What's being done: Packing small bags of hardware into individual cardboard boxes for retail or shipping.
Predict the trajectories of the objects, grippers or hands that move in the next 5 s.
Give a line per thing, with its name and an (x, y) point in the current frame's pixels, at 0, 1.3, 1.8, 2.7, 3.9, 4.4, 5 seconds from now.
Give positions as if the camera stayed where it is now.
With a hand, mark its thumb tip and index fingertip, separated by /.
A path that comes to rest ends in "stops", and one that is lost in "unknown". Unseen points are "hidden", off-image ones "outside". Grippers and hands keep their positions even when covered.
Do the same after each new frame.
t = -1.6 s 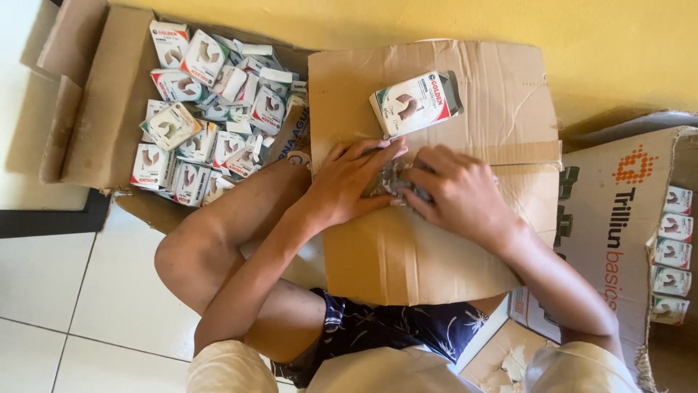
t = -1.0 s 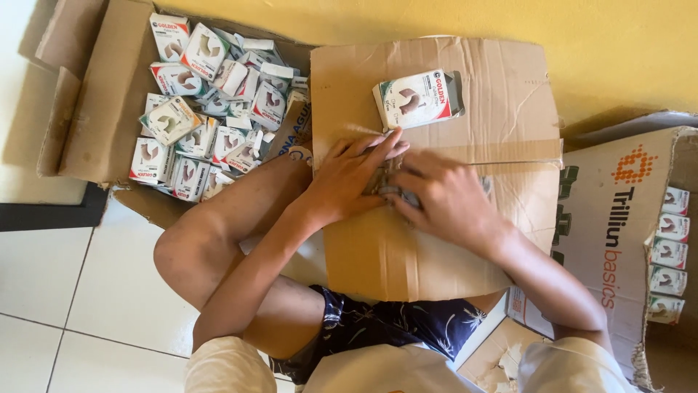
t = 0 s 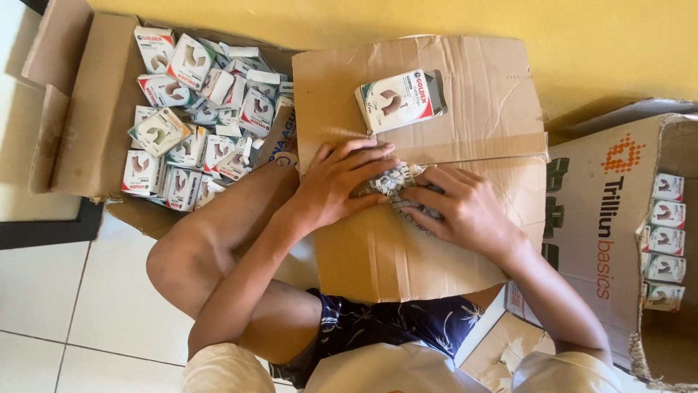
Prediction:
gray checkered cloth: (419, 207) (440, 208) (434, 219) (418, 182) (407, 204) (426, 192) (445, 180)
right hand: (404, 206)/(409, 199) (425, 202)/(425, 192) (418, 220)/(422, 212) (405, 182)/(414, 174) (395, 207)/(399, 198) (411, 196)/(420, 187) (429, 172)/(433, 160)

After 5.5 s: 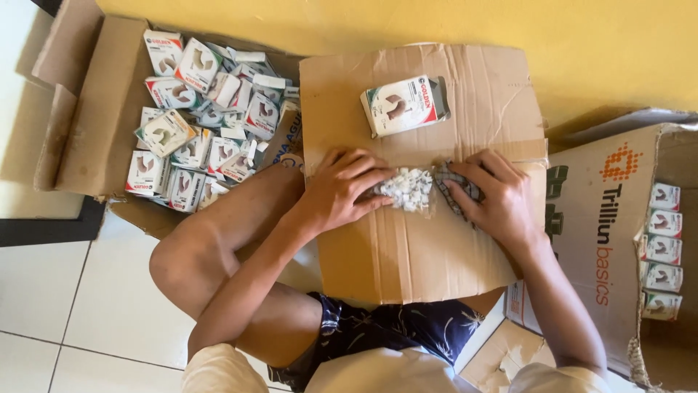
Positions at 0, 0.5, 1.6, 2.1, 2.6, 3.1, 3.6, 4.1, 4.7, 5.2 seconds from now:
clear bag of white cable clips: (407, 188) (400, 188) (390, 185) (389, 187) (390, 185) (378, 191) (368, 191) (386, 191) (392, 187) (396, 187)
gray checkered cloth: (457, 188) (469, 204) (425, 204) (419, 181) (414, 169) (396, 187) (386, 191) (412, 178) (418, 218) (430, 220)
left hand: (392, 201)/(389, 177) (380, 181)/(366, 156) (388, 208)/(394, 167) (388, 205)/(390, 164) (386, 201)/(384, 166) (378, 206)/(380, 167) (378, 209)/(379, 160) (380, 208)/(381, 155) stops
right hand: (446, 180)/(449, 171) (459, 193)/(462, 185) (409, 202)/(413, 193) (405, 182)/(414, 174) (398, 168)/(403, 159) (382, 189)/(386, 181) (373, 194)/(381, 183) (394, 175)/(399, 165) (400, 219)/(406, 212) (410, 225)/(413, 215)

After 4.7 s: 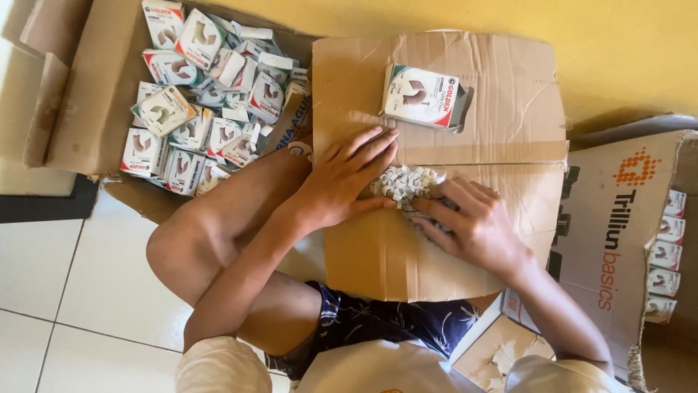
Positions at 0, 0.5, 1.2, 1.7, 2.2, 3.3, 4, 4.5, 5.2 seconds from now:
small Golden cable clip box: (424, 96) (424, 96) (424, 96) (424, 96) (424, 96) (424, 96) (424, 96) (424, 96) (409, 118)
clear bag of white cable clips: (407, 182) (410, 183) (408, 185) (402, 186) (391, 187) (409, 184) (410, 197) (491, 172) (494, 131)
gray checkered cloth: (433, 216) (447, 218) (443, 174) (424, 178) (407, 186) (440, 219) (541, 186) (520, 193) (520, 193)
left hand: (393, 205)/(397, 149) (394, 205)/(399, 148) (394, 204)/(398, 148) (393, 205)/(399, 150) (390, 204)/(396, 152) (394, 205)/(399, 150) (393, 205)/(400, 177) (453, 145)/(468, 79) (427, 154)/(428, 91)
right hand: (414, 217)/(420, 210) (423, 223)/(427, 213) (427, 168)/(432, 159) (407, 171)/(418, 167) (394, 175)/(402, 166) (423, 219)/(425, 209) (442, 199)/(459, 161) (493, 186)/(509, 145) (506, 141)/(518, 114)

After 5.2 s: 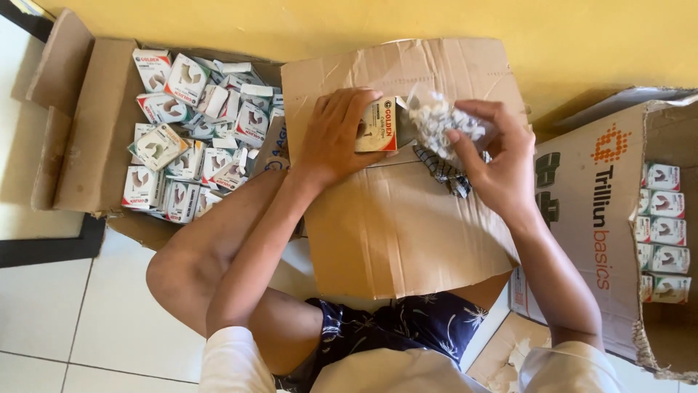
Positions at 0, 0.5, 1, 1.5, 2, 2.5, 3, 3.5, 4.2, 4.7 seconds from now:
small Golden cable clip box: (374, 124) (379, 132) (382, 138) (381, 132) (378, 128) (380, 128) (376, 129) (378, 133) (360, 136) (358, 136)
clear bag of white cable clips: (442, 123) (433, 159) (432, 141) (415, 130) (403, 122) hidden hidden hidden hidden hidden
left hand: (391, 154)/(381, 96) (393, 151)/(382, 103) (387, 148)/(386, 107) (388, 149)/(380, 101) (387, 147)/(373, 97) (391, 148)/(373, 98) (395, 153)/(371, 98) (389, 157)/(371, 95) (381, 157)/(343, 103) (382, 153)/(345, 118)
right hand: (454, 130)/(459, 105) (442, 162)/(438, 138) (445, 137)/(443, 119) (429, 126)/(458, 102) (415, 142)/(423, 114) (386, 167)/(396, 127) (393, 163)/(400, 155) (385, 153)/(398, 141) (377, 146)/(380, 132) (361, 148)/(363, 137)

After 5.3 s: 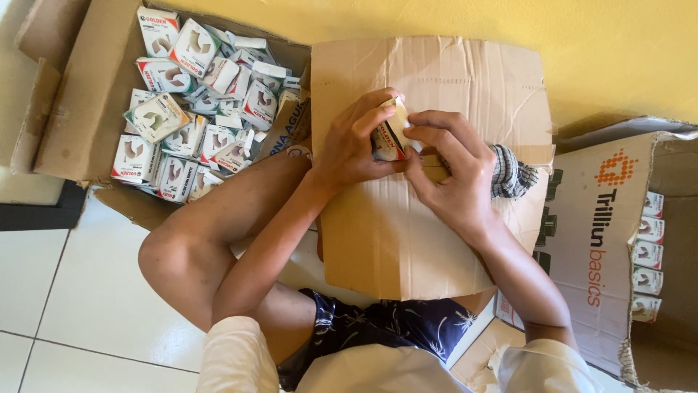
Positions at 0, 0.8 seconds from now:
left hand: (422, 157)/(395, 111) (420, 161)/(411, 90)

